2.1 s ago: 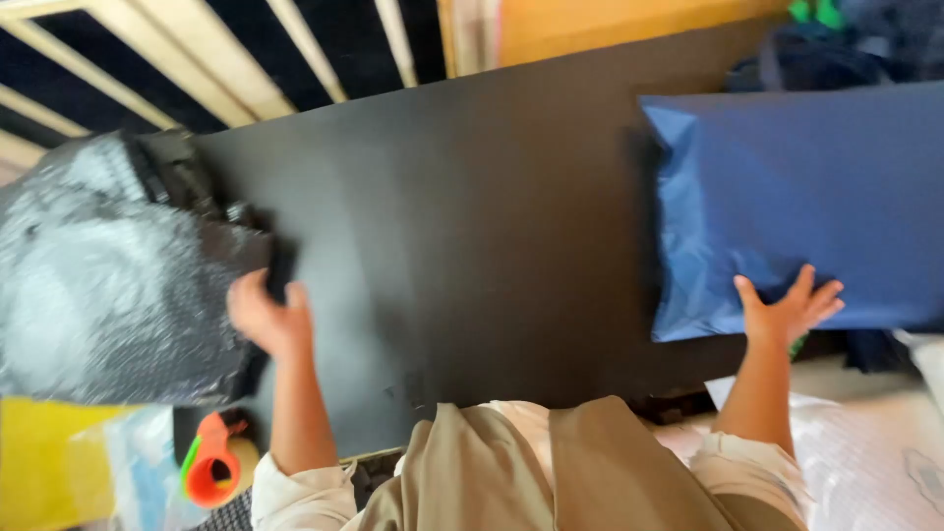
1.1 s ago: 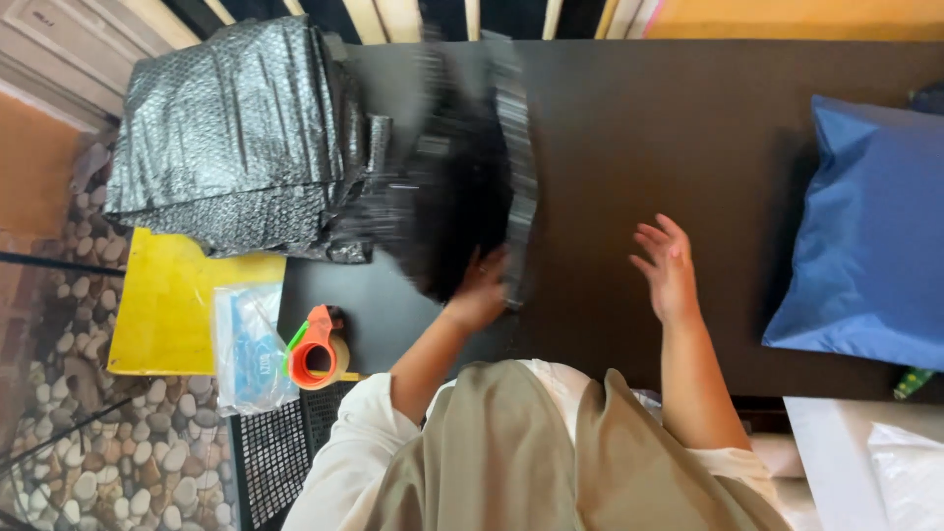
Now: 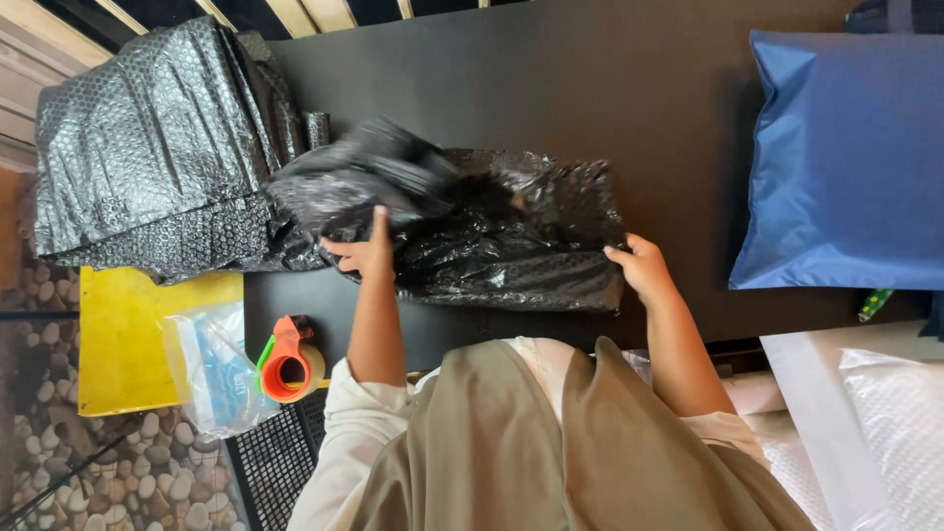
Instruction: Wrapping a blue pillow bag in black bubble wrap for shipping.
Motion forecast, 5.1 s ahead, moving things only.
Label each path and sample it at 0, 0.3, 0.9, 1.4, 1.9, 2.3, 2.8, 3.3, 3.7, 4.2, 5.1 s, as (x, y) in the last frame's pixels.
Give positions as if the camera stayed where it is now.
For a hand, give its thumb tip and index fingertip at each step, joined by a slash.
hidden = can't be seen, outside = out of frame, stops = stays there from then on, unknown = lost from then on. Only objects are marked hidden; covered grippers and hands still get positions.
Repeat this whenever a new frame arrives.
black bubble wrap sheet: (457, 221) (458, 215) (449, 214) (444, 209) (447, 210) (449, 206) (470, 201) (484, 212) (488, 211) (504, 209) (493, 212)
clear tape scrap: hidden hidden (564, 191) (567, 194) (578, 197) (581, 201) (591, 205) (604, 206) (608, 203) (591, 202) (588, 207)
left hand: (384, 206)/(319, 245) (355, 213)/(333, 249) (498, 303)/(481, 235) (492, 304)/(468, 236) (493, 302)/(465, 236) (494, 302)/(466, 235) (590, 242)/(589, 189) (581, 225)/(581, 193) (592, 218)/(583, 212) (581, 211)/(588, 206) (593, 204)/(607, 194)
right hand: (604, 251)/(606, 243) (617, 270)/(631, 259) (568, 207)/(572, 207) (581, 201)/(581, 201) (589, 195)/(592, 197) (591, 198)/(593, 198) (595, 212)/(597, 209) (612, 212)/(613, 212) (613, 214)/(609, 205) (603, 225)/(611, 199) (597, 216)/(595, 204)

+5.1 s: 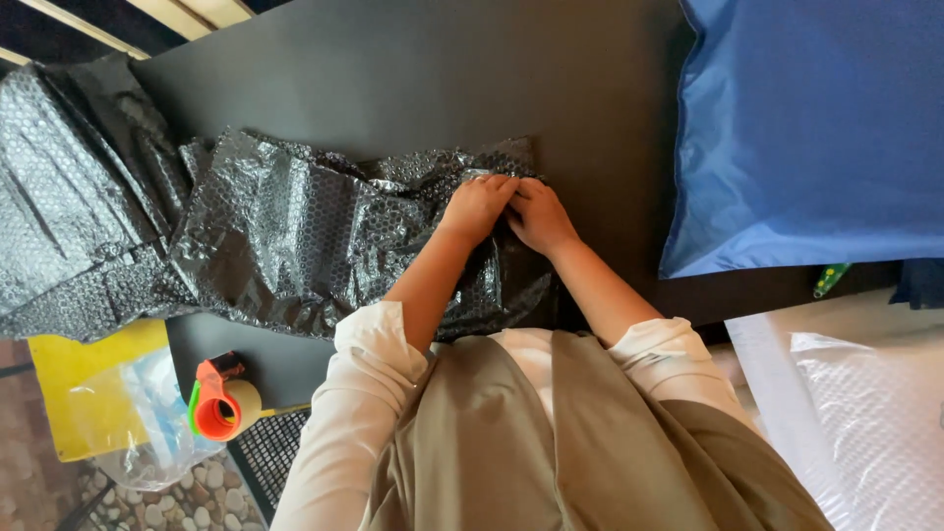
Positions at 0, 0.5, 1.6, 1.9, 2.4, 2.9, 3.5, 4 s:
left hand: (501, 195)/(516, 183) (486, 188)/(488, 188) (478, 197)/(483, 196) (484, 187)/(489, 184) (492, 195)/(501, 188) stops
right hand: (505, 211)/(500, 198) (516, 195)/(503, 184) (521, 201)/(499, 188) (522, 198)/(503, 184) (515, 205)/(503, 192) (519, 197)/(505, 190) (519, 200)/(504, 190) (515, 205)/(506, 197)

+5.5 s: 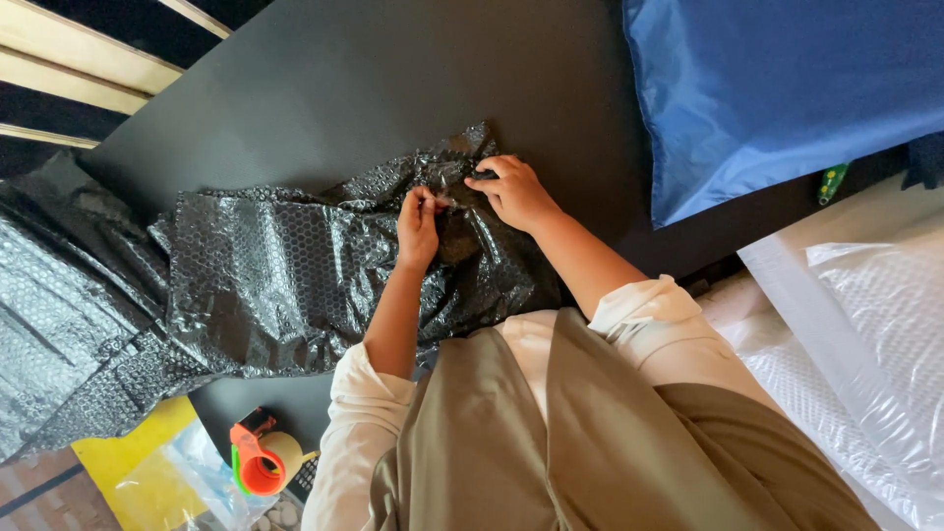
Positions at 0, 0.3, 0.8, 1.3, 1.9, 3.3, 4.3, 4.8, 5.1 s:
black bubble wrap sheet: (351, 273) (350, 275) (350, 274) (351, 274) (351, 272) (348, 269) (382, 206) (349, 299) (330, 301)
clear tape scrap: (443, 199) (430, 200) (431, 200) (426, 195) (407, 182) hidden hidden hidden hidden
left hand: (429, 198)/(433, 199) (414, 197)/(419, 196) (412, 195)/(416, 191) (411, 190)/(414, 186) (396, 169)/(401, 168) (369, 420)/(371, 412) (376, 425)/(354, 437) (283, 416)/(255, 383) (269, 397)/(265, 399)
right hand: (488, 187)/(468, 185) (485, 187)/(465, 182) (477, 190)/(456, 199) (467, 204)/(451, 206) (472, 205)/(453, 203) (486, 196)/(447, 197) (547, 183)/(542, 168) (335, 445)/(306, 454) (336, 400)/(310, 381)

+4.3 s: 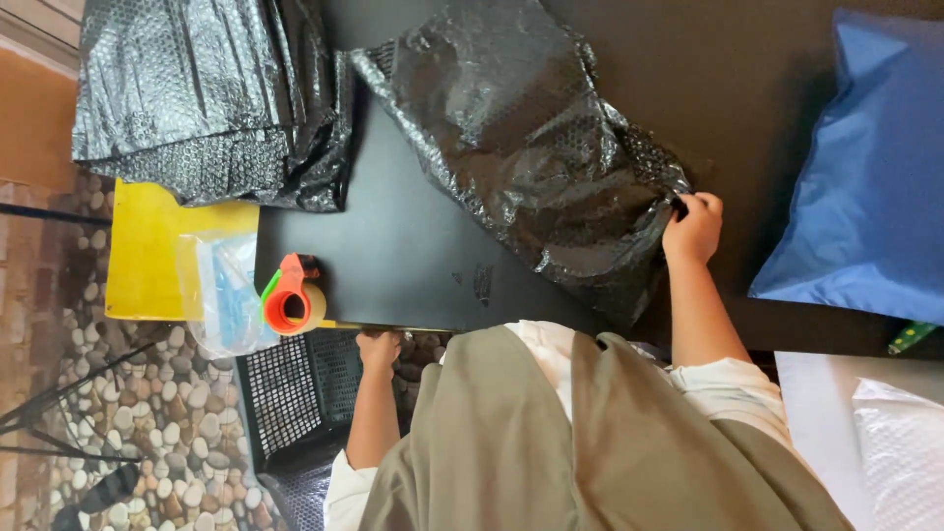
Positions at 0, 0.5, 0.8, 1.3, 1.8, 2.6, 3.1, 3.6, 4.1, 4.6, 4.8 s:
black bubble wrap sheet: (524, 155) (526, 182) (493, 180) (458, 164) (549, 145) (526, 160) (540, 166) (545, 161) (537, 163) stops
left hand: (397, 334)/(365, 336) (394, 249)/(382, 210) (371, 235)/(364, 236) (324, 236)/(322, 244) (380, 185)/(374, 176) (442, 239)/(439, 229) (451, 233)/(456, 220) (454, 225)/(449, 224) (412, 210)/(397, 208) (471, 241)/(469, 226) (472, 242)/(470, 230)
right hand: (674, 213)/(679, 199) (431, 296)/(410, 286) (453, 260)/(442, 231) (647, 245)/(665, 236) (739, 251)/(774, 239) (445, 216)/(447, 203) (485, 230)/(480, 218) (501, 228)/(500, 218) (506, 229)/(529, 213) (477, 246)/(486, 230) (488, 236)/(486, 233)

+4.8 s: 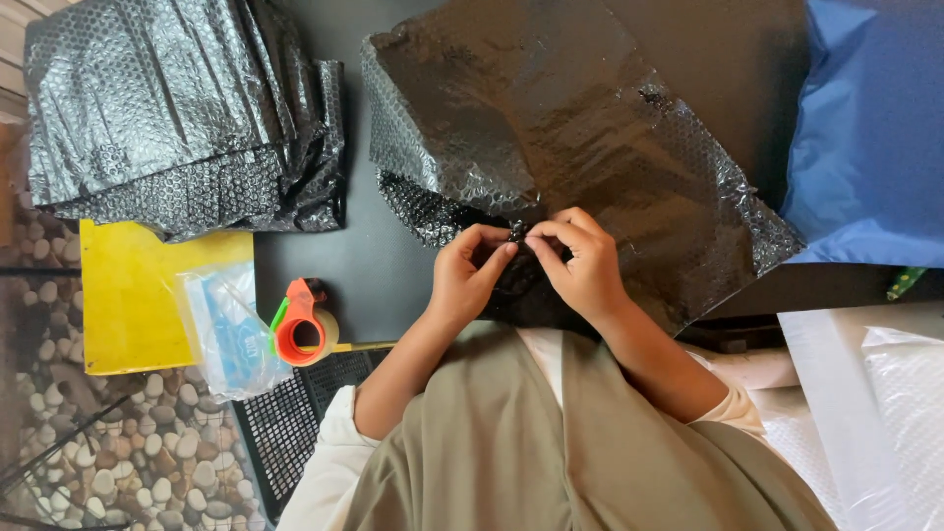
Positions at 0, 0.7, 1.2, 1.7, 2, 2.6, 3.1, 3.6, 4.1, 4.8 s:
clear tape scrap: hidden (517, 240) (538, 234) (545, 238) (550, 240) (532, 250) (542, 272) (534, 255) (536, 260) (540, 265)
left hand: (513, 245)/(508, 232) (507, 245)/(504, 235) (502, 242)/(499, 235) (515, 246)/(506, 261) (510, 245)/(515, 258) (511, 233)/(507, 224) (489, 241)/(490, 232) (500, 249)/(502, 242) (509, 257)/(512, 248) (495, 248)/(507, 242)
right hand: (532, 236)/(531, 233) (531, 241)/(532, 242) (557, 229)/(555, 228) (533, 251)/(548, 255) (563, 228)/(570, 242) (545, 251)/(535, 240) (534, 298)/(538, 259) (533, 278)/(550, 243) (544, 255)/(544, 255) (550, 245)/(546, 258)

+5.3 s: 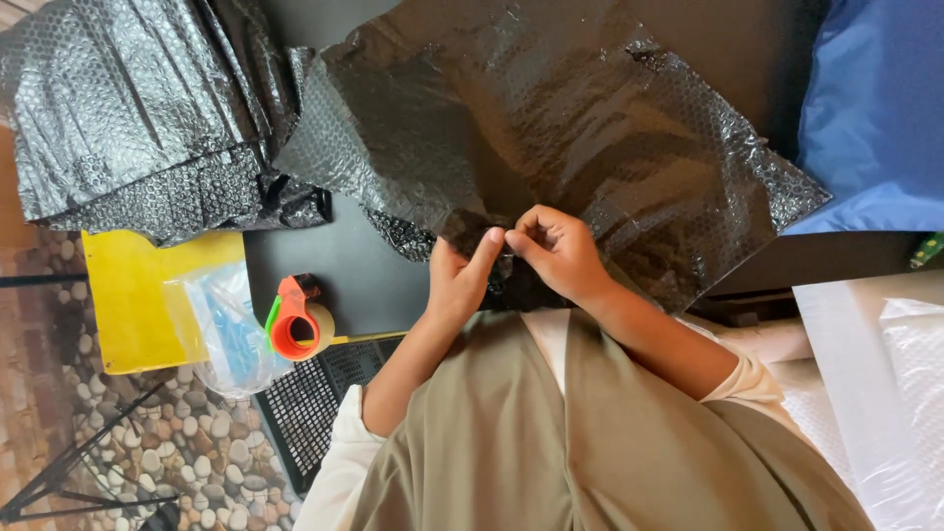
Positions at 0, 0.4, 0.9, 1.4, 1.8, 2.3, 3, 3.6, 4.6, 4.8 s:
black bubble wrap sheet: (549, 140) (545, 136) (547, 137) (557, 141) (559, 145) (558, 147) (552, 140) (541, 145) (509, 159) (524, 167)
clear tape scrap: (504, 260) (501, 239) (496, 242) (490, 243) (495, 251) hidden hidden (486, 228) (680, 208) (842, 262)
left hand: (490, 238)/(487, 224) (472, 217)/(473, 211) (464, 214)/(467, 210) (464, 204)/(467, 197) (500, 225)/(484, 219) (494, 214)/(479, 218) (455, 200)/(459, 205) (470, 242)/(461, 216) (416, 222)/(414, 214) (378, 202)/(376, 199)
right hand: (512, 234)/(517, 241) (514, 233)/(523, 253) (496, 253)/(514, 265) (512, 237)/(508, 211) (507, 243)/(505, 251) (503, 248)/(509, 257) (490, 257)/(490, 259) (503, 239)/(513, 232) (715, 208)/(726, 227) (849, 280)/(839, 270)

